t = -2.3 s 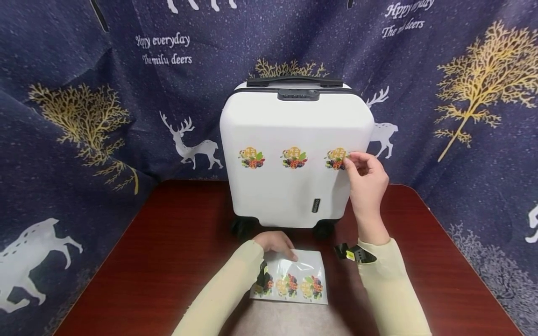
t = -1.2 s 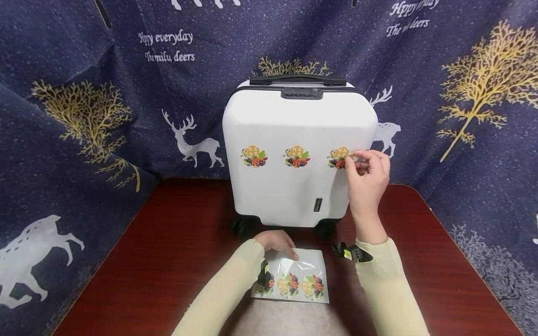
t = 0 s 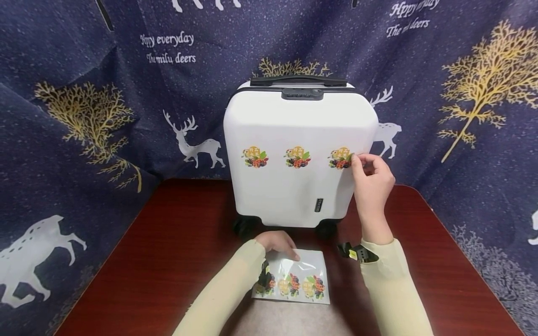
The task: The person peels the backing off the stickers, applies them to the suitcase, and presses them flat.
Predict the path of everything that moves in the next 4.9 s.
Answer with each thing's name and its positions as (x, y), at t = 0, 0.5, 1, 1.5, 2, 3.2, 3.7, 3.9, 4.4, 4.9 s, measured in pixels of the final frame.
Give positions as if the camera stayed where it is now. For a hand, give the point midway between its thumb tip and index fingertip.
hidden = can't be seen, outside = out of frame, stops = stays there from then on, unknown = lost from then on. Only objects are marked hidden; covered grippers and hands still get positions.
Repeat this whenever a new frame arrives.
glossy white sticker backing sheet: (292, 276) (292, 276) (291, 276) (291, 276) (291, 275) (293, 270) (295, 280) (293, 280) (288, 289) (292, 283)
colorful fruit sticker: (314, 287) (314, 287) (314, 287) (314, 287) (314, 287) (319, 275) (319, 268) (316, 265) (304, 264) (295, 253)
colorful fruit sticker: (289, 286) (289, 286) (289, 286) (289, 286) (289, 286) (294, 279) (304, 285) (304, 284) (301, 288) (301, 276)
left hand: (296, 259) (296, 258) (296, 259) (296, 259) (296, 259) (296, 254) (295, 250) (298, 246) (294, 254) (281, 248)
right hand: (357, 156) (357, 161) (356, 172) (353, 193) (341, 226) (327, 279) (327, 265) (320, 262) (307, 256) (310, 263)

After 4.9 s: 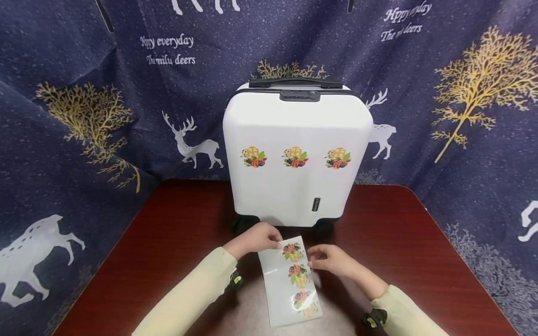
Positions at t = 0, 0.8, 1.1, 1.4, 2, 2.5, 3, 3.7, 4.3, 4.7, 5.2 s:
glossy white sticker backing sheet: (290, 281) (291, 272) (291, 270) (290, 270) (286, 271) (284, 272) stops
colorful fruit sticker: (293, 252) (278, 247) (276, 248) (271, 250) (264, 256) (263, 257) stops
colorful fruit sticker: (298, 274) (296, 261) (296, 257) (293, 256) (285, 259) stops
left hand: (279, 247) (265, 252) (262, 256) (259, 261) (256, 256) (256, 254) stops
right hand: (308, 261) (324, 272) (322, 265) (317, 258) (310, 255) (309, 254) (304, 251) (274, 254) (258, 251) stops

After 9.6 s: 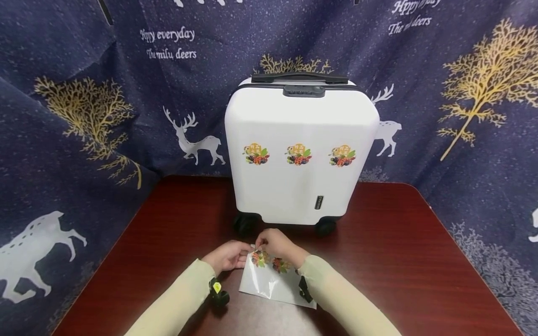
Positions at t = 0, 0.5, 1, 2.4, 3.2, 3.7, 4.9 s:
colorful fruit sticker: (260, 258) (260, 258) (259, 257) (262, 255) (258, 243) (258, 224) (256, 185)
right hand: (257, 249) (257, 250) (259, 250) (263, 248) (262, 236) (263, 219) (262, 184)

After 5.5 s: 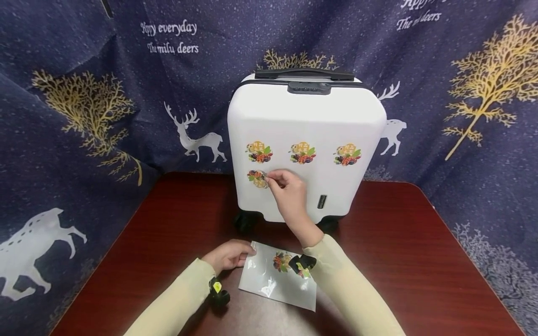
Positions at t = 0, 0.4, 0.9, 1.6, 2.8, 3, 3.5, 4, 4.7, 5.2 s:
right hand: (264, 177) (265, 173) (264, 172) (265, 171) (267, 180) (270, 184) (272, 211) (277, 236) (279, 253) (279, 252)

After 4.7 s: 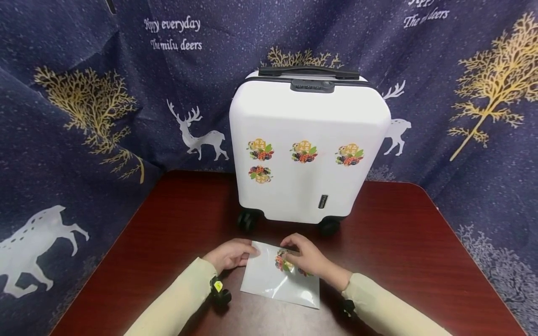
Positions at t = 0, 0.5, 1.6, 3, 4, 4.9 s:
colorful fruit sticker: (285, 261) (285, 261) (290, 265) (287, 267) (289, 267) (294, 269)
left hand: (260, 253) (260, 253) (278, 258) stops
right hand: (280, 252) (281, 252) (284, 255) (282, 259) (287, 258) (292, 259)

